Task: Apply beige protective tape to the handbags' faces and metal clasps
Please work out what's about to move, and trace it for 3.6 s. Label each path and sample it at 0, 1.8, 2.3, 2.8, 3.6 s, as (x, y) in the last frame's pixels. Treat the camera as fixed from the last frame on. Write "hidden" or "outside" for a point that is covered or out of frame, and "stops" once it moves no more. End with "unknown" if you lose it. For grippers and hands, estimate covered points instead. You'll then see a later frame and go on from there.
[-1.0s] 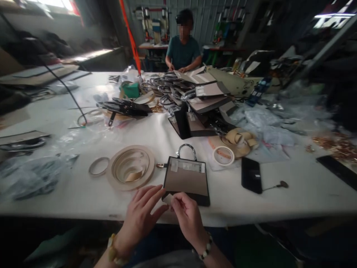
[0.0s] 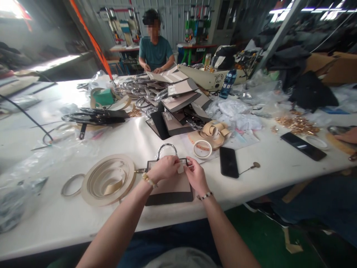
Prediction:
black handbag panel with handle and gold clasp: (170, 183) hidden outside (212, 37) (181, 158)

